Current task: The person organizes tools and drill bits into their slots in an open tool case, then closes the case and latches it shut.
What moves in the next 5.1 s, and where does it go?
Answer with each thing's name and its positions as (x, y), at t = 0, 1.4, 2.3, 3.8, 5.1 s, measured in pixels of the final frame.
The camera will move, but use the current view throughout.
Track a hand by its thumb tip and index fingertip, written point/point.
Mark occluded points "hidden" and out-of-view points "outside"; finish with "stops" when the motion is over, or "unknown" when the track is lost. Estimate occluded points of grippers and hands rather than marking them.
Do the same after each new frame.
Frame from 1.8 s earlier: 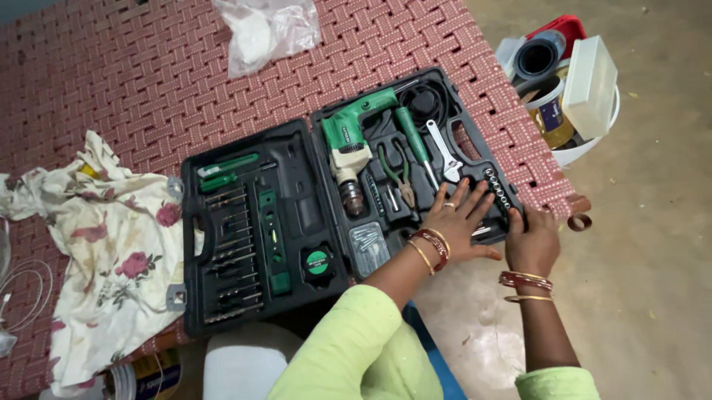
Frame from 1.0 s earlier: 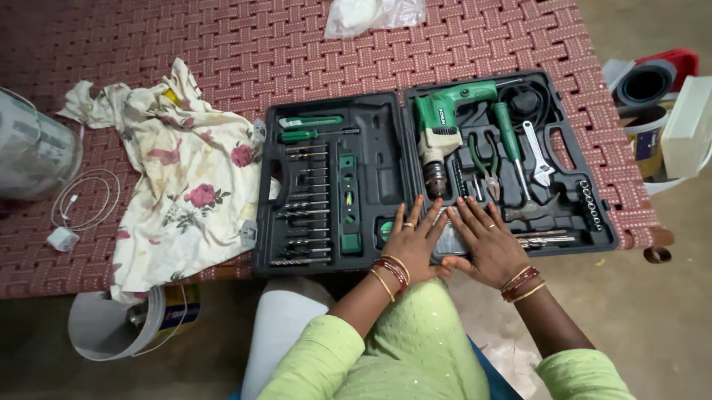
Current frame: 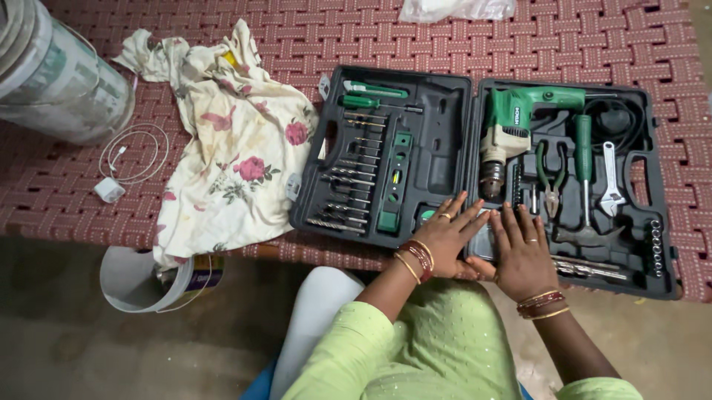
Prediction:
dark grey Hitachi tool case: (473, 178) (474, 160) (473, 146) (485, 150) (486, 139)
left hand: (475, 275)/(487, 211) (449, 211)/(447, 180) (428, 182)/(415, 154) (377, 180)/(339, 171) (389, 166)/(341, 150)
right hand: (470, 259)/(496, 211) (443, 221)/(456, 183) (427, 196)/(444, 162) (395, 202)/(386, 174) (393, 191)/(394, 158)

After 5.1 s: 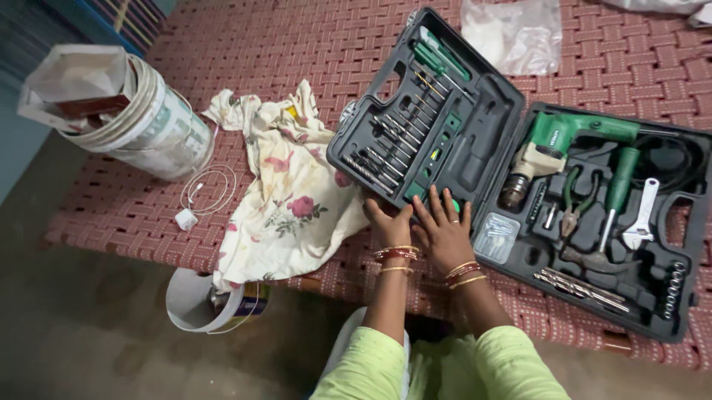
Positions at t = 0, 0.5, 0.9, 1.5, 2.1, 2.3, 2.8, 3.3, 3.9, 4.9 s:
dark grey Hitachi tool case: (506, 183) (522, 170) (534, 165) (562, 163) (587, 162) (598, 160) (607, 165) (600, 182) (599, 181) (540, 151)
left hand: (412, 205)/(368, 189) (430, 184)/(388, 165) (445, 186)/(405, 156) (460, 168)/(458, 110) (506, 154)/(512, 114) (530, 151)/(541, 93) (626, 198)/(642, 153) (673, 255)/(685, 212) (679, 278)/(685, 228) (540, 225)/(544, 188)
right hand: (414, 228)/(415, 197) (427, 209)/(437, 172) (445, 196)/(460, 162) (462, 189)/(516, 136) (497, 150)/(519, 102) (505, 151)/(518, 113) (590, 184)/(634, 141) (615, 226)/(666, 192) (630, 243)/(682, 214) (492, 237)/(550, 236)

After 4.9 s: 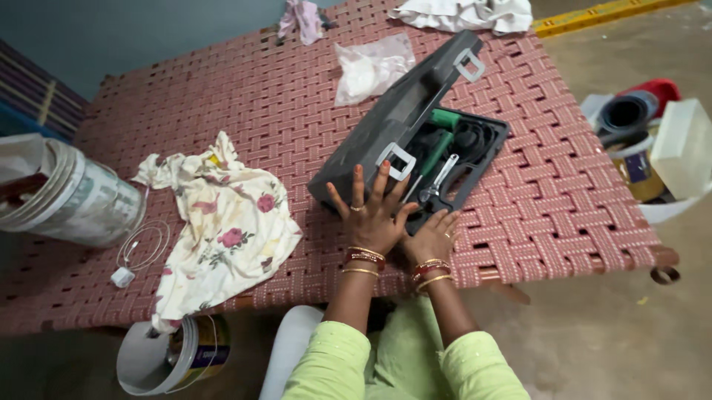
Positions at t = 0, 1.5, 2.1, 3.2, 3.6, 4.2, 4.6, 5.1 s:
dark grey Hitachi tool case: (409, 144) (372, 145) (365, 131) (371, 128) (360, 124) (349, 118) stops
left hand: (416, 204)/(407, 174) (311, 184)/(313, 164) (357, 148)/(331, 108) (364, 129)/(346, 81) (338, 132)/(332, 89) (303, 79)/(309, 59) (309, 105)/(306, 57) (321, 111)/(314, 58)
right hand: (402, 225)/(448, 212) (348, 164)/(335, 122) (370, 137)/(361, 84) (406, 64)/(389, 43) (394, 75)/(384, 55) (349, 171)/(359, 144) (347, 179)/(363, 149) (346, 186)/(361, 153)

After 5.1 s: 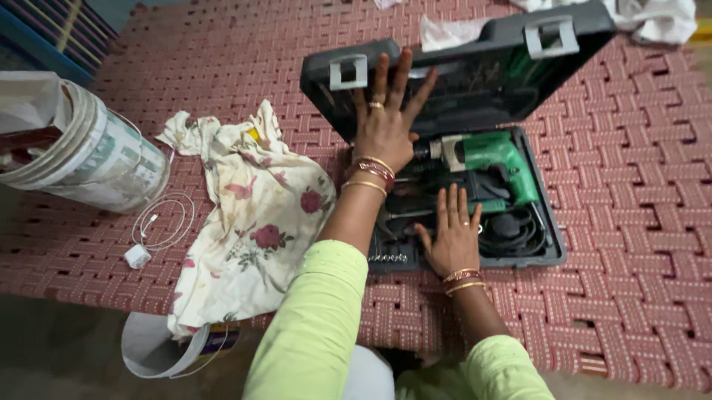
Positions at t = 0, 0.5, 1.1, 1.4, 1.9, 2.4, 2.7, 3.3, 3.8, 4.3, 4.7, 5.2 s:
dark grey Hitachi tool case: (451, 142) (450, 154) (437, 153) (438, 153) (444, 167) (442, 160) (446, 153) (438, 153) (432, 152) (432, 157) (431, 165) (424, 189)
left hand: (412, 132)/(433, 67) (397, 142)/(433, 82) (385, 150)/(426, 97) (387, 156)/(427, 94) (403, 194)/(427, 123) (375, 128)/(416, 69) (376, 118)/(418, 57) (410, 154)/(409, 91) (434, 262)/(423, 228) (430, 262)/(421, 232) (417, 263)/(409, 233) (392, 249)/(370, 221)
right hand: (417, 226)/(447, 189) (415, 274)/(433, 229) (411, 290)/(430, 245) (435, 280)/(430, 246) (434, 269)/(426, 256) (422, 277)/(414, 259) (419, 258)/(426, 238) (521, 112)/(543, 34) (565, 121)/(555, 45) (559, 135)/(549, 64) (549, 166)/(536, 96) (523, 213)/(514, 152)

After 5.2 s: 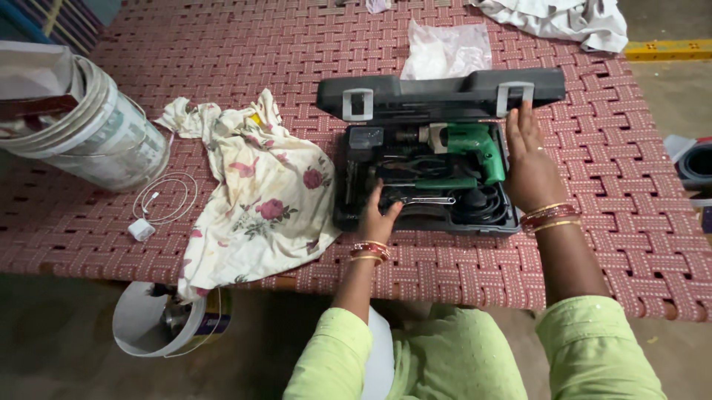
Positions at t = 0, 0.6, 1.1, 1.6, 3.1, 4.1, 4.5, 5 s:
dark grey Hitachi tool case: (434, 147) (434, 166) (436, 163) (440, 164) (428, 163) stops
left hand: (400, 205)/(380, 182) (372, 182)/(359, 163) (353, 181)/(364, 174) (364, 196)/(381, 195) (358, 214)/(370, 226) (353, 210)/(361, 214) (355, 201)/(356, 218) (357, 209)/(365, 217)
right hand: (518, 160)/(513, 107) (508, 199)/(513, 145) (504, 217)/(513, 169) (485, 233)/(516, 196) (458, 251)/(493, 220) (404, 220)/(409, 210) (409, 215)/(412, 213) (407, 224)/(410, 218)

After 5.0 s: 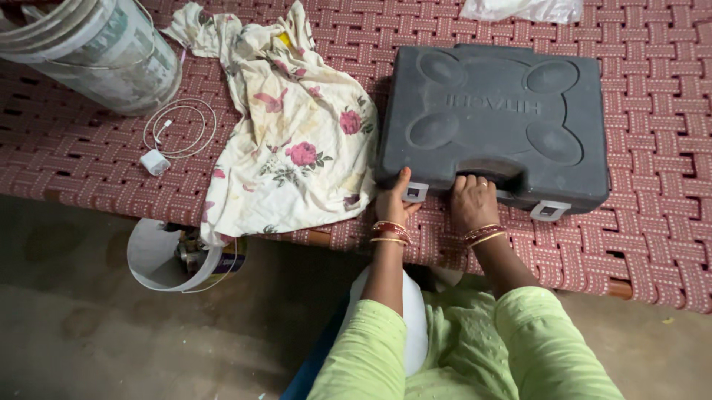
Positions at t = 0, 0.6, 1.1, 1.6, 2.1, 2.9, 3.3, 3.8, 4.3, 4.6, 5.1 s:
dark grey Hitachi tool case: (493, 124) (495, 128) (515, 136) (508, 138) (518, 137) (519, 139) (515, 140) (511, 138) (507, 137) stops
left hand: (405, 169)/(408, 178) (407, 178)/(364, 170) (527, 220)/(550, 171) (537, 237)/(554, 187) (542, 232)/(571, 182) (543, 230)/(575, 179) (544, 231)/(571, 180) (554, 234)/(568, 179) (551, 231)/(566, 177) (544, 228)/(566, 179) (550, 221)/(570, 176)
right hand: (459, 192)/(463, 186) (457, 199)/(462, 182) (598, 211)/(611, 197) (580, 203)/(583, 203) (573, 229)/(595, 205) (547, 240)/(603, 213) (551, 237)/(599, 213) (544, 235)/(593, 211) (546, 234)/(593, 212) (549, 232)/(590, 214) (550, 228)/(594, 213)

